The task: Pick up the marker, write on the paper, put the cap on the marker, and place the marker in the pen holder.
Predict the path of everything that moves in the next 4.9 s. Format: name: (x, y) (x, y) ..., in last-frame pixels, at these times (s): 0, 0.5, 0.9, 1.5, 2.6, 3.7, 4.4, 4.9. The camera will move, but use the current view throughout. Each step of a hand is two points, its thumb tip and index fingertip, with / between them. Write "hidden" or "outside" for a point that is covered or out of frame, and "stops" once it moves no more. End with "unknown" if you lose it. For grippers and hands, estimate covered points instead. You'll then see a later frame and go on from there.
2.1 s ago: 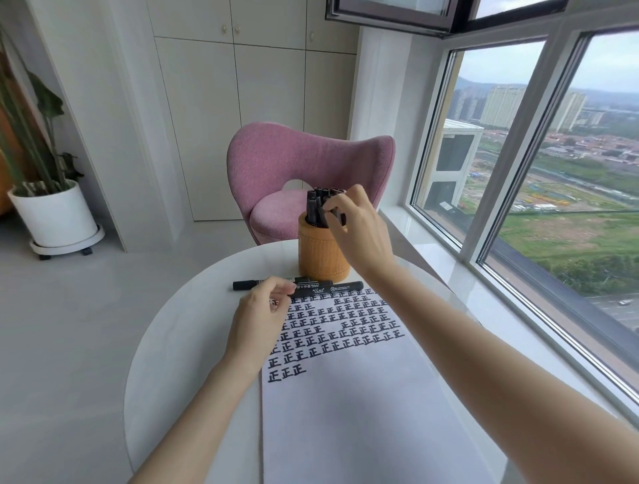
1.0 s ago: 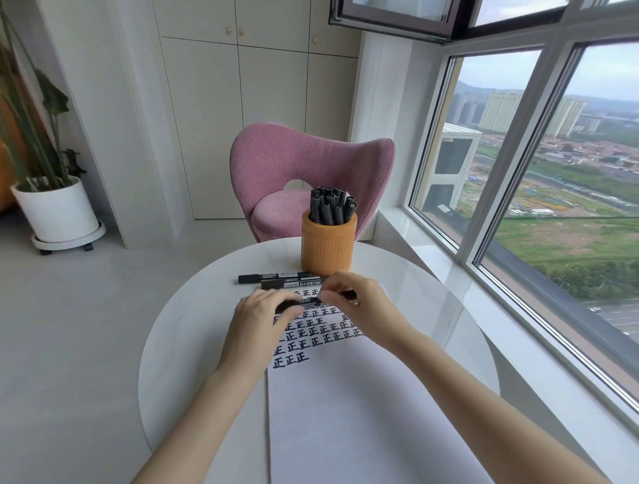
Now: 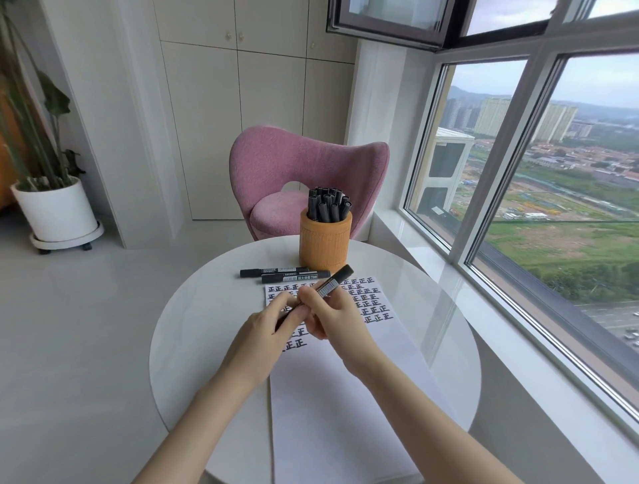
black marker: (318, 293) (349, 310) (346, 314) (342, 315) (346, 316) (345, 317) (348, 316) (354, 307)
left hand: (305, 302)/(304, 312) (276, 317)/(272, 306) (282, 323)/(284, 316) (282, 325)/(284, 318) (282, 325)/(283, 319) (282, 326)/(285, 320) (282, 326)/(285, 320) (281, 319)/(283, 309)
right hand: (303, 287)/(307, 307) (316, 304)/(339, 332) (325, 310)/(335, 333) (321, 311)/(336, 327) (326, 314)/(342, 326) (325, 316)/(343, 327) (330, 319)/(346, 324) (323, 297)/(332, 315)

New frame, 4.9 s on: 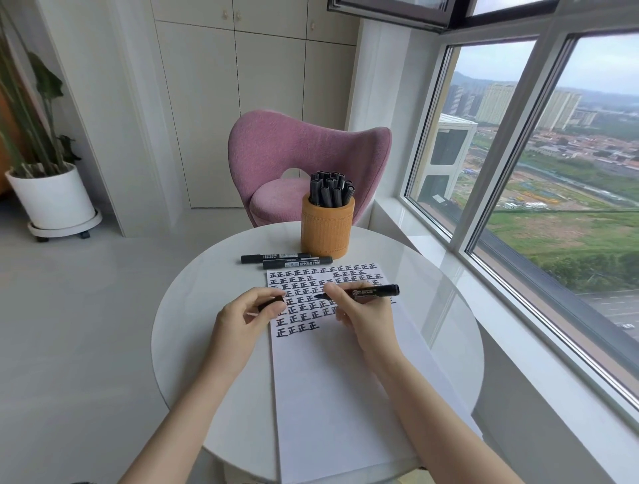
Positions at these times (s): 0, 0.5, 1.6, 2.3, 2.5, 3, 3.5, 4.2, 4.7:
black marker: (357, 292) (347, 286) (348, 245) (347, 195) (346, 184) (334, 172) (323, 189) (324, 192) (326, 196)
left hand: (283, 305)/(286, 294) (297, 304)/(289, 293) (318, 265)/(317, 270) (307, 211)/(313, 195) (312, 210)/(319, 192) (310, 206)/(321, 180) (304, 213)/(307, 183) (309, 195)/(308, 183) (311, 189)/(310, 179)
right hand: (327, 282)/(336, 300) (329, 272)/(343, 310) (334, 244)/(334, 257) (356, 186)/(361, 180) (348, 175)/(356, 169) (335, 161)/(342, 138) (325, 161)/(322, 155) (328, 170)/(323, 165) (329, 190)/(327, 183)

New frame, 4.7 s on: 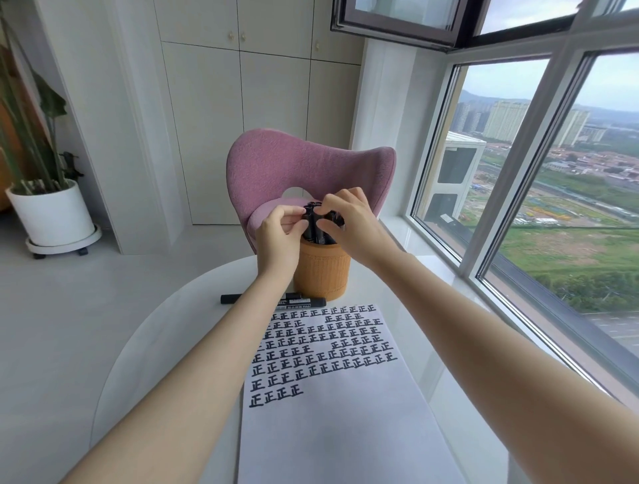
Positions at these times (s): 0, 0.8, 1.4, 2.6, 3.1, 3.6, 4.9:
black marker: (291, 303) (289, 304) (282, 299) (316, 327) (352, 333) (352, 352) (348, 357)
left hand: (302, 221)/(301, 210) (277, 309)/(279, 295) (274, 300)/(273, 294) (300, 336)/(293, 360) (252, 353)/(266, 344) (266, 373)/(266, 366) (266, 373)/(267, 368)
right hand: (321, 223)/(319, 215) (335, 296)/(325, 292) (332, 326)/(317, 323) (308, 318)/(313, 342) (332, 320)/(326, 334) (323, 347)/(346, 373) (322, 351)/(345, 375)

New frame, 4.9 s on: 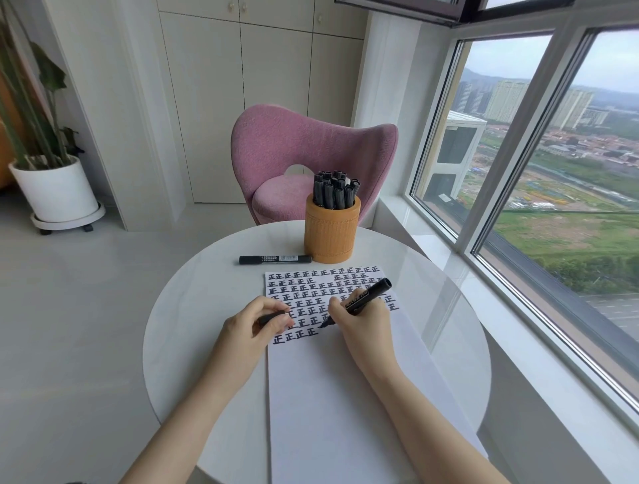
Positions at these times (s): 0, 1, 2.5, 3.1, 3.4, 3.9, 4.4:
black marker: (356, 303) (359, 304) (361, 303) (368, 285) (364, 283) (358, 288) (353, 242)
left hand: (285, 317)/(287, 312) (286, 317)/(287, 312) (286, 317)/(287, 313) (288, 305)/(282, 293) (302, 303)/(297, 294) (321, 302)/(317, 310) (322, 258)/(322, 265)
right hand: (334, 299)/(355, 316) (337, 300)/(358, 315) (340, 308)/(359, 314) (343, 271)/(364, 299) (340, 272)/(369, 293) (335, 286)/(354, 302) (328, 255)/(343, 271)

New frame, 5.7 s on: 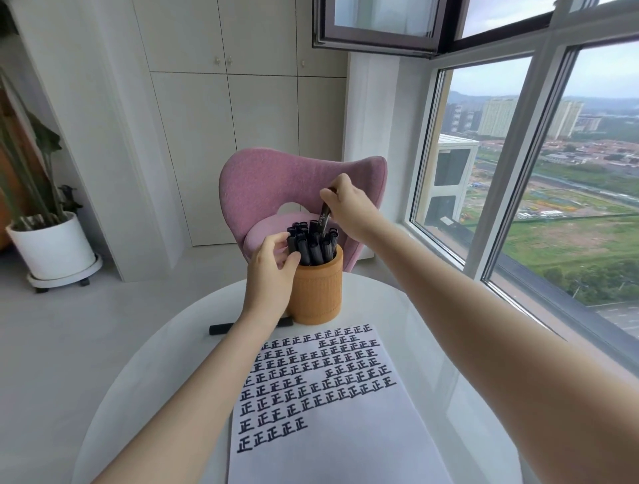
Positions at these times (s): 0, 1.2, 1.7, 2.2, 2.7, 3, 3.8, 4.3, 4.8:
black marker: (326, 214) (313, 213) (313, 211) (314, 238) hidden hidden hidden hidden hidden
black marker: (240, 326) (240, 326) (240, 326) (240, 326) (240, 326) (240, 326) (277, 310) (306, 352) (301, 374)
left hand: (294, 249)/(286, 230) (318, 213)/(313, 180) (317, 216)/(317, 183) (309, 210)/(320, 204) (278, 236)/(290, 224) (241, 297)/(254, 281) (267, 321)/(271, 310) (294, 361)/(293, 375) (296, 380)/(298, 391)
right hand: (326, 189)/(330, 196) (337, 231)/(332, 225) (333, 236)/(330, 231) (331, 208)/(326, 207) (346, 221)/(332, 222) (364, 265)/(345, 261) (297, 313)/(297, 313) (311, 325)/(302, 350) (294, 351)/(304, 379)

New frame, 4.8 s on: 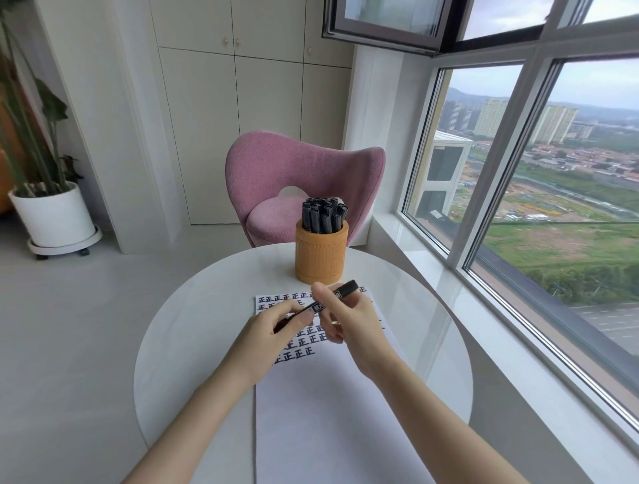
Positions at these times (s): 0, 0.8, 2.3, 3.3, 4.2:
black marker: (316, 306) (357, 320) stops
left hand: (312, 310)/(313, 320) (280, 334)/(280, 327) stops
right hand: (312, 289)/(320, 308) (334, 319)/(347, 332) (331, 325)/(344, 334) (328, 320)/(344, 339) (334, 325)/(347, 333)

